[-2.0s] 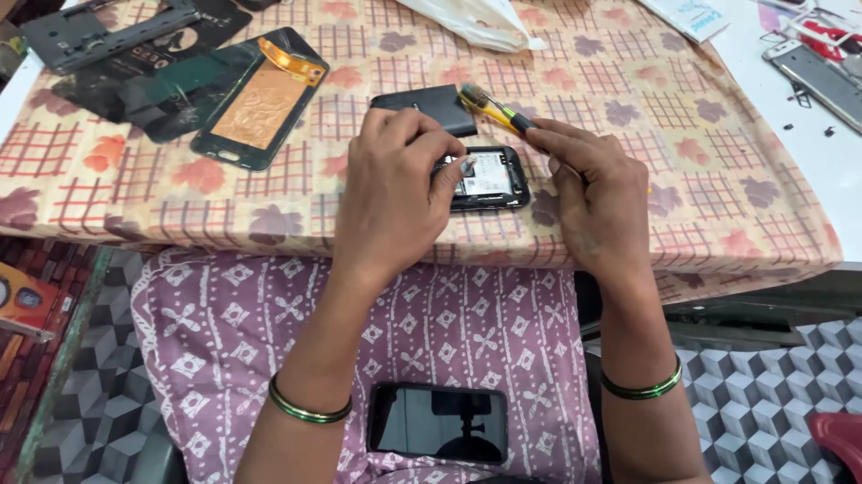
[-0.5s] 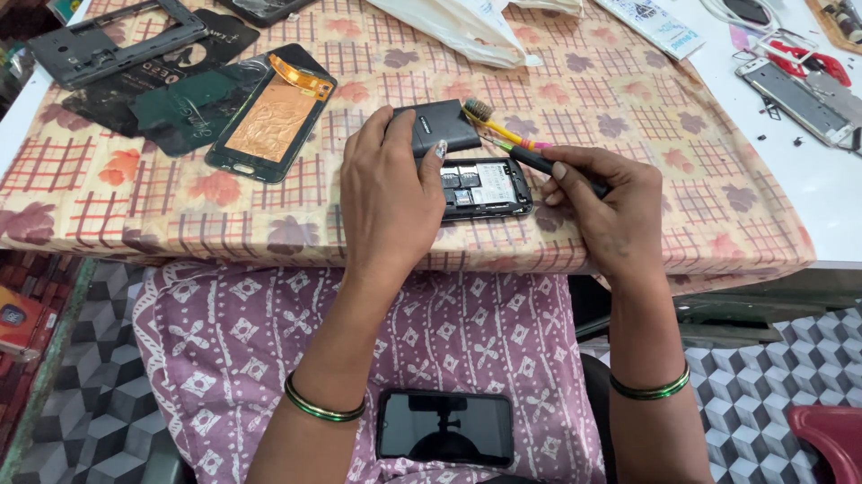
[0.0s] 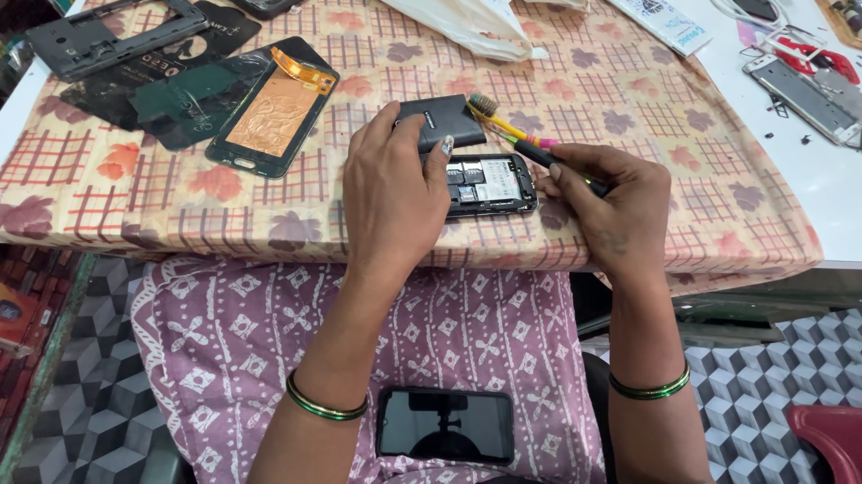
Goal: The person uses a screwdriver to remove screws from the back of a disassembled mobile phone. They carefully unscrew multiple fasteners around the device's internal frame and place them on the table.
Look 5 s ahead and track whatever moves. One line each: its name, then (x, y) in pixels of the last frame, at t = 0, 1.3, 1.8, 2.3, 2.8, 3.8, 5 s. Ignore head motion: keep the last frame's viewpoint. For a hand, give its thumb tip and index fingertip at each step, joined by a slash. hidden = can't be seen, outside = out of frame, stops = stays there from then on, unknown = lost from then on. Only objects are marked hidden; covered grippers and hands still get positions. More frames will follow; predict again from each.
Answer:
black and green screwdriver: (555, 165) (562, 153) (566, 152) (593, 185) (727, 216) (770, 232) (715, 201)
opened black phone with exposed internals: (463, 186) (467, 184) (470, 184) (470, 218) (520, 225) (646, 258) (547, 242)
left hand: (437, 150)/(413, 121) (440, 147)/(422, 131) (444, 145)/(424, 128) (448, 181)/(426, 158) (512, 211)/(499, 169) (663, 247)/(683, 226) (550, 263)/(525, 209)
right hand: (559, 169)/(557, 149) (575, 145)/(565, 140) (580, 144)/(567, 139) (600, 185)/(606, 178) (766, 216)/(746, 213) (808, 233)/(790, 214) (663, 221)/(672, 189)

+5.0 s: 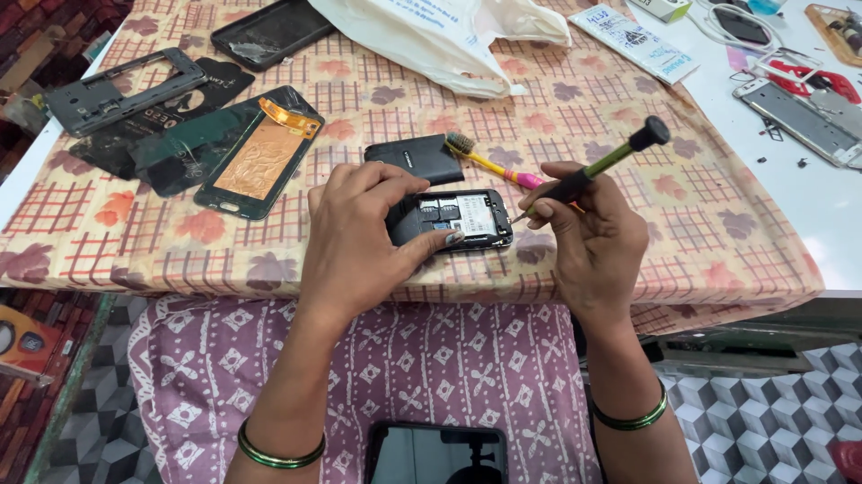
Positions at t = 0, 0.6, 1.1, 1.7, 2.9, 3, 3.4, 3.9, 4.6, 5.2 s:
black and green screwdriver: (587, 175) (571, 178) (570, 174) (570, 167) (558, 156) (556, 153) (561, 167) (561, 154) (565, 160) (561, 173)
opened black phone with exposed internals: (442, 221) (447, 222) (446, 219) (448, 216) (415, 226) stops
left hand: (446, 240)/(422, 191) (449, 244)/(427, 197) (448, 243)/(426, 196) (448, 240)/(424, 193) (543, 166)/(575, 107) (545, 163)/(572, 123) (586, 181)/(560, 152) (547, 171)/(568, 148) (559, 180)/(566, 153) (570, 200)/(559, 160)
right hand: (545, 196)/(550, 166) (542, 202)/(543, 168) (539, 198)/(541, 164) (540, 195)/(540, 159) (534, 195)/(530, 190) (529, 201)/(529, 201) (536, 205)/(542, 175) (530, 205)/(527, 186) (533, 211)/(534, 188) (537, 209)/(549, 179)

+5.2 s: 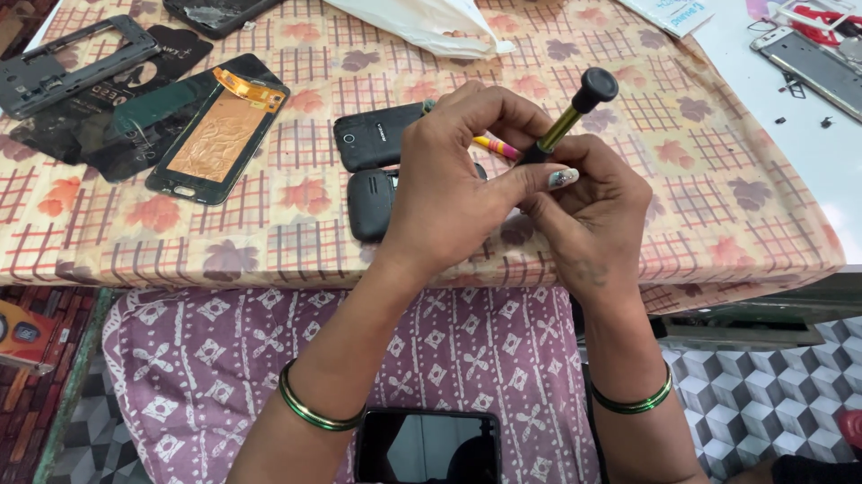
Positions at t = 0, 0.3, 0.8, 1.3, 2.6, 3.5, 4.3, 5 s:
black and green screwdriver: (544, 144) (542, 130) (559, 153) (547, 135) (598, 153) (608, 164) (607, 173) (591, 177)
opened black phone with exposed internals: (388, 203) (388, 203) (388, 203) (388, 203) (420, 208) stops
left hand: (553, 171)/(541, 130) (530, 151)/(542, 119) (553, 178)/(551, 137) (526, 156)/(547, 124) (407, 231)/(380, 169) (446, 234)/(447, 176) (451, 214)/(447, 163) (449, 228)/(431, 171)
right hand: (521, 182)/(533, 151) (515, 183)/(515, 157) (526, 186)/(535, 134) (517, 186)/(511, 160) (541, 178)/(544, 160) (569, 168)/(567, 167) (563, 174)/(564, 175) (577, 166)/(570, 142)

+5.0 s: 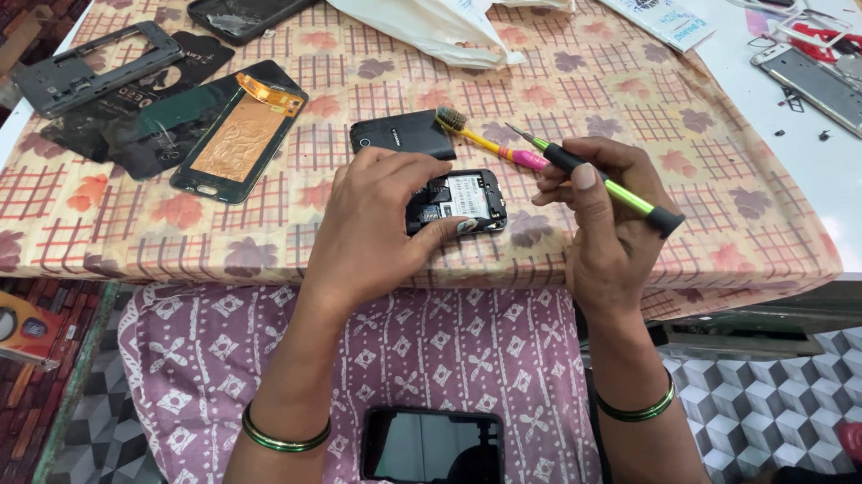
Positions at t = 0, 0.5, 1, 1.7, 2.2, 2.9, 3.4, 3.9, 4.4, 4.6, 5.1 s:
black and green screwdriver: (595, 179) (569, 179) (590, 174) (593, 163) (588, 160) (581, 161) (578, 161) (580, 162) (577, 160) (572, 163) (559, 154)
left hand: (458, 225)/(441, 170) (425, 170)/(416, 161) (444, 210)/(441, 175) (449, 235)/(444, 181) stops
right hand: (582, 167)/(576, 145) (560, 171)/(568, 163) (567, 175)/(572, 167) (574, 172)/(565, 155) (562, 170)/(558, 156) (557, 172)/(551, 152) (554, 171)/(550, 151) (557, 172)/(552, 156) (553, 173)/(550, 151) (548, 173)/(545, 153) (540, 170)/(531, 135)

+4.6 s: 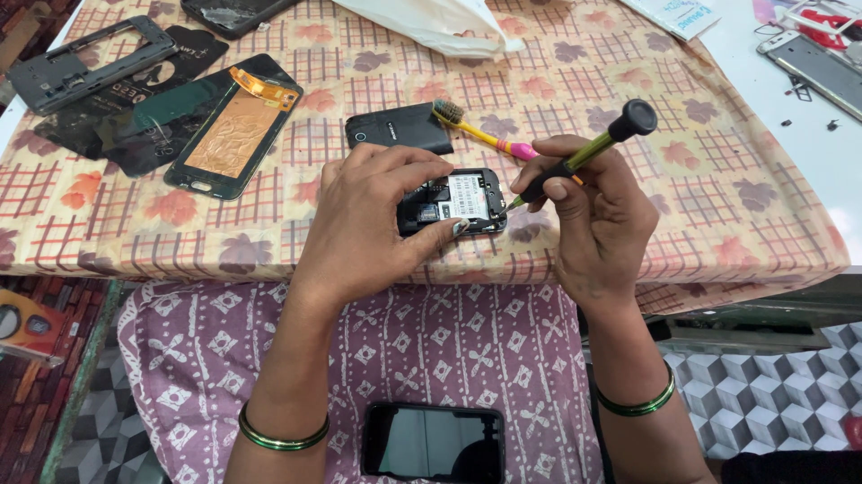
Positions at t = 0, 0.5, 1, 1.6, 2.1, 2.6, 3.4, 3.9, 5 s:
black and green screwdriver: (575, 161) (562, 152) (558, 152) (546, 134) (531, 140) (542, 135) (545, 142) (536, 144) (540, 154)
opened black phone with exposed internals: (435, 204) (435, 206) (372, 208) stops
left hand: (454, 232)/(444, 175) (449, 235)/(442, 177) (502, 173)/(481, 131) (558, 132)/(536, 121) (564, 145)/(537, 110) (539, 138)/(548, 106) (543, 147)/(552, 114) (549, 155)/(546, 133) (555, 170)/(549, 128)
right hand: (551, 171)/(548, 151) (543, 169)/(533, 133) (532, 172)/(539, 145) (525, 188)/(519, 164) (526, 192)/(519, 177) (527, 186)/(516, 170) (524, 188)/(516, 170) (524, 190)/(522, 166) (515, 194)/(520, 161)

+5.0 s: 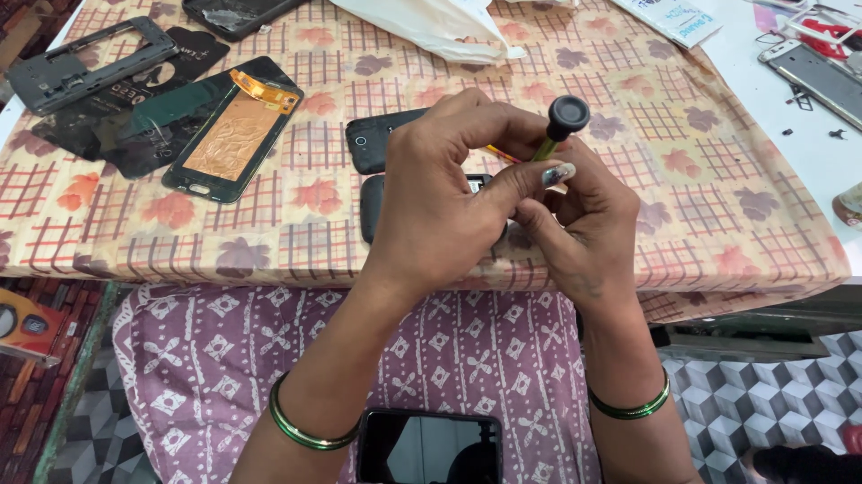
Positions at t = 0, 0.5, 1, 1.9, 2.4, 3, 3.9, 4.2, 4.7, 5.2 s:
black and green screwdriver: (541, 153) (556, 154) (572, 183) (603, 176) (564, 162) (514, 174) (516, 172) (533, 169) (617, 178) (645, 229)
opened black phone with exposed internals: (372, 208) (372, 208) (433, 211) (437, 212) (432, 214) (427, 216) (435, 213) (438, 213) (438, 199) (438, 198)
left hand: (556, 168)/(550, 127) (500, 174)/(519, 130) (430, 235)/(407, 185) (438, 269)/(431, 184) (415, 261)/(422, 174) (411, 262)/(420, 178) (421, 259)/(428, 176) (423, 257)/(430, 178) (429, 241)/(426, 170) (427, 238)/(425, 169)
right hand: (516, 194)/(521, 160) (527, 191)/(525, 176) (546, 168)/(538, 150) (612, 159)/(609, 161) (552, 153)/(556, 146) (514, 179)/(503, 154) (516, 181)/(509, 155) (535, 171)/(526, 147) (611, 186)/(617, 157) (656, 238)/(642, 214)

